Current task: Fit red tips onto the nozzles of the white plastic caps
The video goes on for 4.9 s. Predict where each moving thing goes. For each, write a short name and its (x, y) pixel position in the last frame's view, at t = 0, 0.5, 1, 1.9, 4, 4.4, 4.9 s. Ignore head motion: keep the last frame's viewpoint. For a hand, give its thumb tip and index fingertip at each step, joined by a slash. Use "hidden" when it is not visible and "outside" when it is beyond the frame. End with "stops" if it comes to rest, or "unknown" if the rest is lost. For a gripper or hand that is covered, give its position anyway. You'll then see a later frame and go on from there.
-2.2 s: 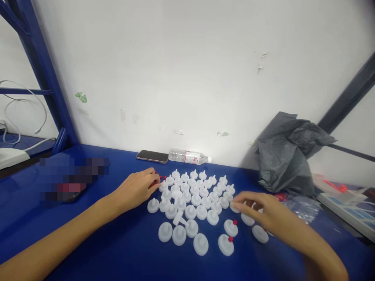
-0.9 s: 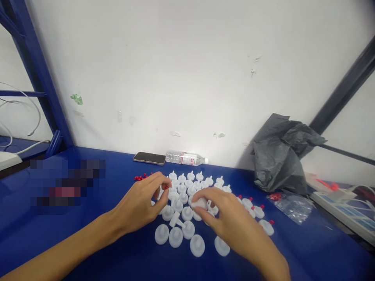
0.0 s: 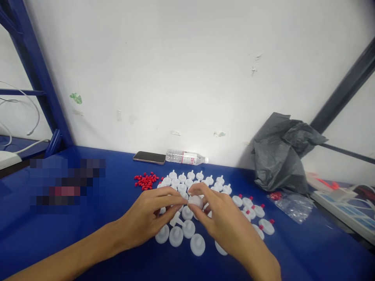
white plastic cap: (195, 202) (193, 204) (191, 201) (184, 204) (228, 216) stops
white plastic cap: (227, 189) (227, 189) (227, 189) (227, 189) (227, 189) (226, 188) (225, 181)
small red tip: hidden hidden (182, 199) (178, 199) (233, 208) stops
left hand: (177, 205)/(191, 204) (179, 208)/(190, 206) (178, 200)/(185, 200) (172, 198)/(172, 208) (154, 186)/(151, 189) (159, 185)/(158, 187) (162, 181)/(165, 182)
right hand: (194, 206)/(189, 195) (192, 209)/(185, 197) (190, 210)/(182, 191) (184, 211)/(175, 200) unknown

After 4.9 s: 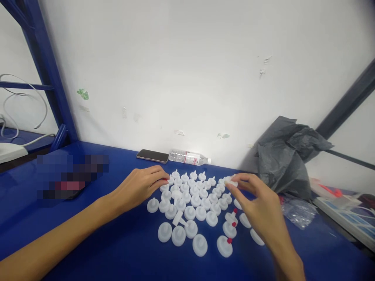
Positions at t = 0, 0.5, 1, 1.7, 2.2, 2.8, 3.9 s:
white plastic cap: (231, 183) (193, 205) (194, 202) (191, 201) (191, 200) (245, 192) (233, 193)
small red tip: (168, 182) (185, 200) (184, 200) (181, 200) (182, 199) (241, 185) (235, 189)
left hand: (167, 180)/(169, 181) (181, 201)/(187, 201) (180, 202)/(186, 198) (178, 200)/(178, 204) (177, 201)/(176, 201) (149, 189)/(144, 192) (149, 184)/(149, 186)
right hand: (231, 184)/(233, 183) (192, 213)/(188, 204) (191, 209)/(190, 195) (188, 211)/(189, 192) (189, 209)/(181, 190) (243, 191)/(242, 187) (237, 198)/(226, 195)

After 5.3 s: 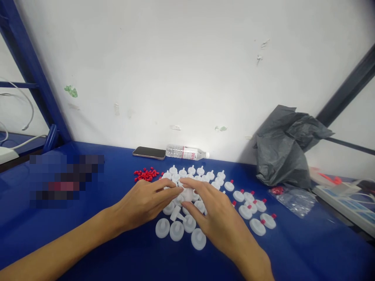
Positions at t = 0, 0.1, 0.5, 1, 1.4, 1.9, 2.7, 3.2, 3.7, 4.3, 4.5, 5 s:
white plastic cap: (187, 194) (187, 193) (187, 192) (182, 193) (187, 194) (231, 181) (230, 196) hidden hidden hidden hidden hidden
white plastic cap: (221, 197) (221, 197) (221, 197) (221, 197) (221, 197) (221, 197) (221, 197) (221, 197) (224, 194) (214, 191) (198, 201) (195, 204)
small red tip: hidden hidden (176, 190) (176, 193) (178, 192) (222, 177) (231, 189) hidden hidden hidden hidden hidden
left hand: (171, 195)/(182, 190) (170, 194)/(182, 190) (174, 194)/(180, 184) (174, 195)/(174, 201) (175, 195)/(174, 199) (151, 170)/(152, 171) (153, 178)/(151, 180) (152, 177)/(152, 179) (156, 170)/(161, 168) (168, 188)/(177, 183) (171, 197)/(184, 194) (174, 206)/(189, 198)
right hand: (187, 203)/(180, 181) (186, 203)/(180, 180) (184, 201)/(180, 179) (186, 203)/(178, 181) (187, 202)/(175, 184) (225, 177)/(227, 175) (234, 192)/(231, 193) (225, 193)/(218, 192) (227, 187)/(221, 188) (209, 187)/(213, 161) (190, 205)/(195, 169) (183, 214)/(187, 174)

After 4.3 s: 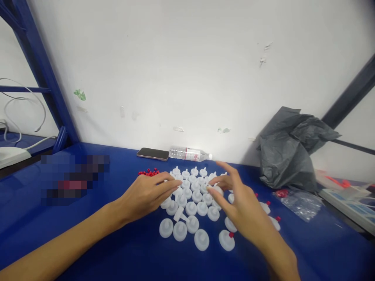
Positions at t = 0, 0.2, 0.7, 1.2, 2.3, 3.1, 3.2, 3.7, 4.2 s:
white plastic cap: (217, 192) (202, 202) (199, 204) (192, 196) (230, 189) (225, 201) (225, 201) hidden hidden
white plastic cap: (217, 204) (217, 204) (217, 204) (217, 204) (217, 204) (217, 204) (217, 204) (221, 193) (197, 201)
small red tip: hidden hidden hidden (180, 193) (226, 186) (228, 193) hidden hidden hidden
small red tip: hidden hidden hidden hidden hidden hidden hidden (166, 178) (183, 197)
left hand: (172, 189)/(181, 183) (175, 198)/(188, 194) (178, 206)/(192, 199) (179, 197)/(185, 189) (154, 177)/(154, 177) (152, 179)/(152, 185) (155, 178)/(154, 184) (167, 180)/(172, 177) (184, 201)/(187, 198)
right hand: (213, 188)/(216, 163) (194, 205)/(198, 170) (187, 214)/(190, 175) (194, 207)/(189, 188) (222, 189)/(224, 190) (223, 195)/(219, 192) (221, 198)/(218, 196) (220, 189)/(224, 193) (195, 202)/(193, 200)

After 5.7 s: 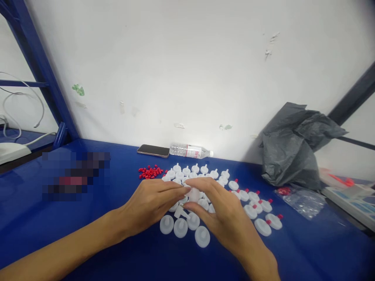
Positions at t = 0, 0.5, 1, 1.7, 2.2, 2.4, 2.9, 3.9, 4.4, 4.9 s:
white plastic cap: (194, 195) (192, 192) (188, 197) (188, 198) (204, 189) (228, 183) (227, 196) hidden hidden hidden
white plastic cap: (214, 210) (214, 210) (214, 210) (214, 210) (214, 210) (214, 210) (214, 210) (214, 210) (215, 213) (221, 201)
small red tip: hidden (180, 187) (179, 192) (189, 189) (196, 188) (220, 178) (227, 186) hidden hidden hidden
left hand: (179, 198)/(188, 193) (179, 192)/(183, 184) (178, 195)/(181, 194) (178, 199)/(179, 207) (177, 198)/(182, 196) (166, 178)/(170, 178) (158, 174)/(161, 174) (160, 170)/(163, 172) (163, 169)/(168, 168) (167, 174)/(172, 173)
right hand: (189, 203)/(185, 183) (190, 202)/(186, 180) (188, 205)/(181, 185) (189, 204)/(178, 190) (199, 193)/(195, 186) (218, 182)/(217, 179) (225, 188)/(227, 190) (220, 195)/(217, 199) (217, 215)/(212, 208) (217, 194)/(215, 197)

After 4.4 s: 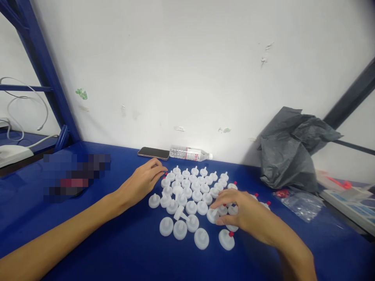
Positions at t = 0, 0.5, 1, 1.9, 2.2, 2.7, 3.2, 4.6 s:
white plastic cap: (213, 215) (219, 203) (199, 199) (194, 196) (191, 197) (193, 195) (191, 200) (213, 218)
small red tip: (166, 173) hidden hidden hidden hidden hidden (180, 197) (218, 213)
left hand: (162, 171)/(167, 171) (167, 176)/(172, 175) (175, 198)/(186, 197) (177, 197)/(185, 193) (176, 200)/(185, 194) (177, 198)/(187, 190) (174, 199)/(180, 203) (152, 180)/(156, 183)
right hand: (215, 216)/(211, 210) (215, 196)/(214, 199) (196, 202)/(195, 199) (190, 206)/(189, 190) (188, 208)/(191, 193) (190, 204)/(192, 192) (187, 209)/(188, 196) (220, 214)/(216, 218)

